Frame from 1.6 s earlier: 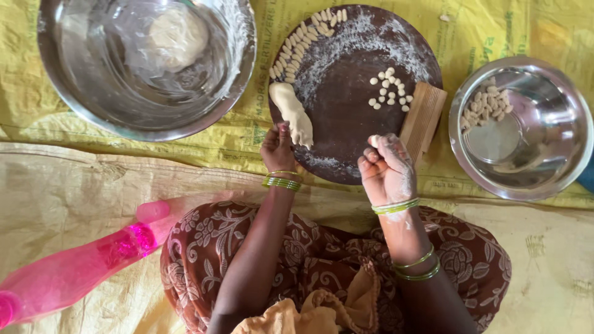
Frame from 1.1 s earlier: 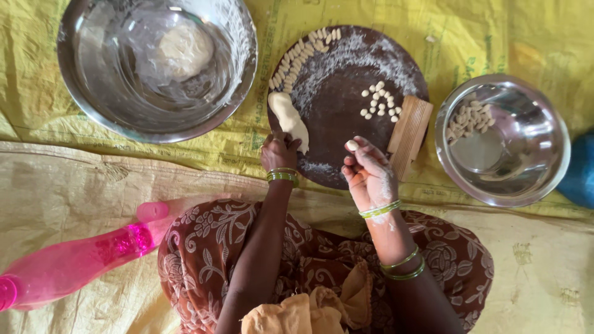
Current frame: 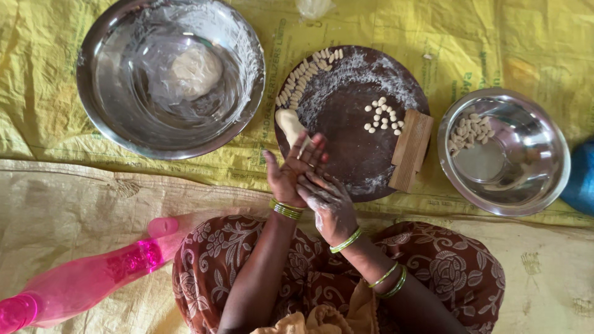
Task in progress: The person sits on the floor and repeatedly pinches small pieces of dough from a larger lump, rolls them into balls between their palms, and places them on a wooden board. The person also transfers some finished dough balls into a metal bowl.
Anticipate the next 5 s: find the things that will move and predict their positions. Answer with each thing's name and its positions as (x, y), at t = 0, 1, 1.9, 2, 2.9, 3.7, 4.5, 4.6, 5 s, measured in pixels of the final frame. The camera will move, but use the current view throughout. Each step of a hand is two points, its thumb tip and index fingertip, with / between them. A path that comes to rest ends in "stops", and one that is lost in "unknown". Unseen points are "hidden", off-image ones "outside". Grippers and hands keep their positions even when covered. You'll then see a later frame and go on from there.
elongated dough lump: (290, 125) (290, 125) (290, 125) (290, 125) (290, 125) (290, 125) (293, 135) stops
left hand: (265, 151)/(310, 132) (258, 157)/(294, 128) (272, 153)/(315, 128) (261, 152)/(303, 126) (268, 151)/(300, 130) (262, 155)/(286, 136) (273, 155)/(297, 147) (273, 156)/(296, 147) (285, 155)/(304, 151)
right hand: (311, 194)/(301, 187) (323, 206)/(309, 177) (319, 180)/(314, 165) (307, 194)/(300, 182) (342, 186)/(334, 173) (363, 157)/(380, 146) (320, 165)/(323, 160) stops

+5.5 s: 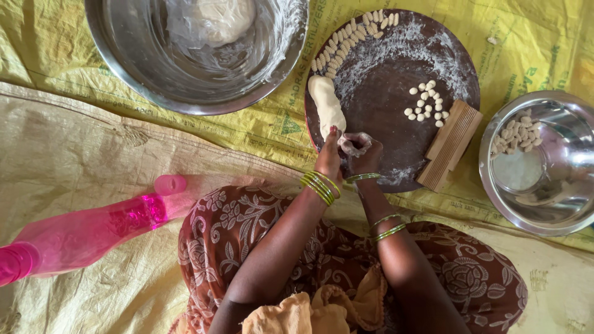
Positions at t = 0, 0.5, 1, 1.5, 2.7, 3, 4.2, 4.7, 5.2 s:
small dough ball: hidden hidden hidden (355, 153) hidden hidden hidden hidden (399, 121)
left hand: (334, 126)/(338, 131) (329, 127)/(338, 128) (317, 117)/(346, 132) (318, 113)/(356, 132) (306, 122)/(352, 116) (303, 122)/(350, 114) (301, 113)/(351, 102) (309, 117)/(359, 111) (294, 116)/(324, 109)
right hand: (344, 140)/(344, 136) (342, 140)/(344, 136) (347, 144)/(350, 142) (362, 155)/(364, 151) (347, 191)/(342, 152) (343, 206)/(331, 161) (349, 169)/(331, 160) (357, 171)/(354, 158) (382, 130)/(379, 129)

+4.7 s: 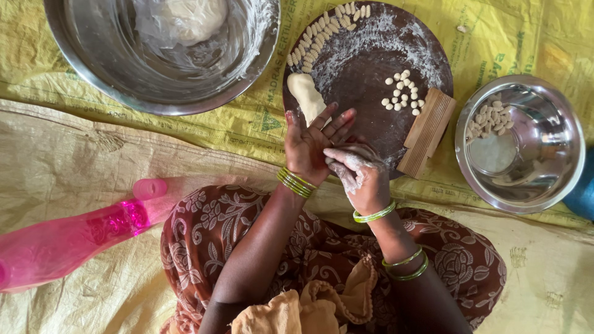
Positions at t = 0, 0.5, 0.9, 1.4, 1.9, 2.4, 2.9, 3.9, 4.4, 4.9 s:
small dough ball: hidden (373, 111) (366, 117) (356, 125) (347, 133) stops
small dough ball: hidden hidden hidden hidden hidden hidden hidden (347, 144) (374, 115) (396, 92)
left hand: (284, 112)/(334, 104) (270, 113)/(300, 104) (318, 126)/(323, 123) (303, 116)/(327, 124) (303, 118)/(338, 123) (278, 128)/(330, 114) (271, 118)/(318, 104) (263, 114)/(303, 97) (262, 113)/(301, 96) (261, 112)/(298, 97)
right hand: (335, 163)/(331, 150) (358, 122)/(356, 121) (329, 140)/(334, 128) (330, 146)/(333, 147) (330, 168)/(322, 148) (327, 176)/(317, 147) (323, 166)/(307, 146) (344, 146)/(343, 140) (361, 137)/(351, 144) (393, 102)/(391, 90)

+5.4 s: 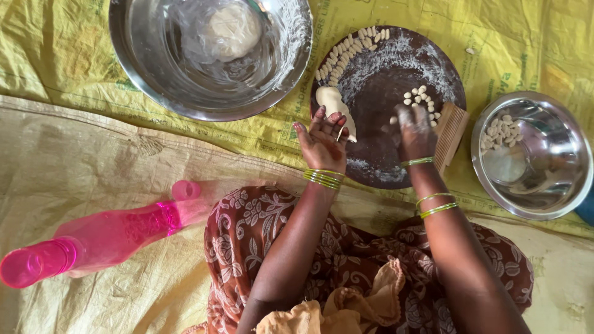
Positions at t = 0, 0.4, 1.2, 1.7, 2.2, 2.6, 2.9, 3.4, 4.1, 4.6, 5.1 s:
elongated dough lump: (335, 109) (335, 109) (339, 107) (333, 112) (337, 122) (332, 116) (341, 113) stops
small dough ball: (393, 120) (402, 104) stops
small dough ball: hidden hidden hidden hidden hidden (378, 169) (354, 170) hidden hidden hidden hidden
left hand: (294, 125)/(323, 111) (308, 131)/(325, 127) (328, 133)/(344, 133) (321, 126)/(343, 133) (316, 129)/(350, 137) (322, 131)/(346, 132) (334, 127)/(375, 129) (347, 129)/(374, 121) (321, 126)/(370, 119) (310, 122)/(350, 115) (324, 130)/(356, 120)
right hand: (388, 126)/(396, 115) (347, 139)/(355, 135) (351, 141)/(353, 133) (348, 148)/(350, 143) (367, 168)/(366, 165) (394, 170)/(386, 165) (363, 168)/(363, 163) (351, 187)/(351, 153) (350, 169)/(352, 164) (344, 173)/(339, 151) (348, 177)/(339, 152)

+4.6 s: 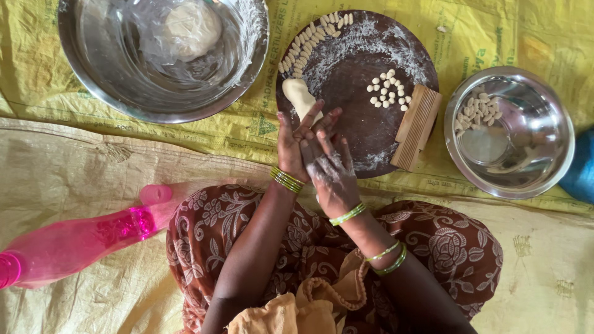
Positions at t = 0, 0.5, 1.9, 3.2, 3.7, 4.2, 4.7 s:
left hand: (276, 113)/(320, 102) (292, 120)/(326, 107) (345, 149)/(355, 134) (299, 124)/(310, 114) (261, 124)/(312, 104) (270, 127)/(317, 108) (266, 128)/(313, 108)
right hand: (314, 163)/(305, 141) (319, 167)/(304, 143) (361, 152)/(359, 138) (319, 167)/(306, 154) (319, 179)/(296, 158) (329, 171)/(310, 144) (334, 168)/(316, 144)

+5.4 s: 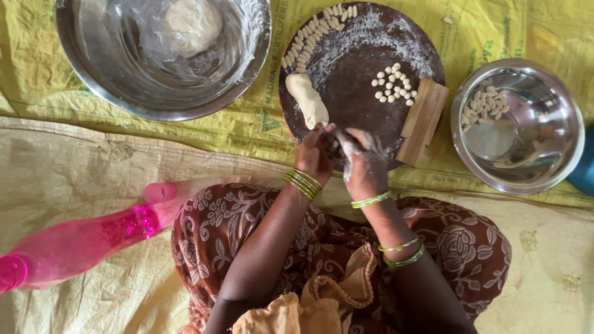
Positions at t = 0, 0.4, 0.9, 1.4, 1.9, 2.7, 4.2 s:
elongated dough lump: (306, 99) (306, 99) (306, 99) (308, 99) (305, 102) (331, 107) (308, 125)
left hand: (316, 128)/(329, 126) (328, 129)/(339, 128) (296, 116)/(301, 109) (301, 121)/(306, 113) (302, 115)/(314, 120) (317, 121)/(348, 125) (310, 152)/(356, 140)
right hand: (351, 152)/(340, 129) (344, 149)/(343, 144) (329, 131)/(337, 119) (345, 116)/(341, 116) (326, 134)/(328, 127) (334, 169)/(342, 161) (335, 229)/(330, 207)

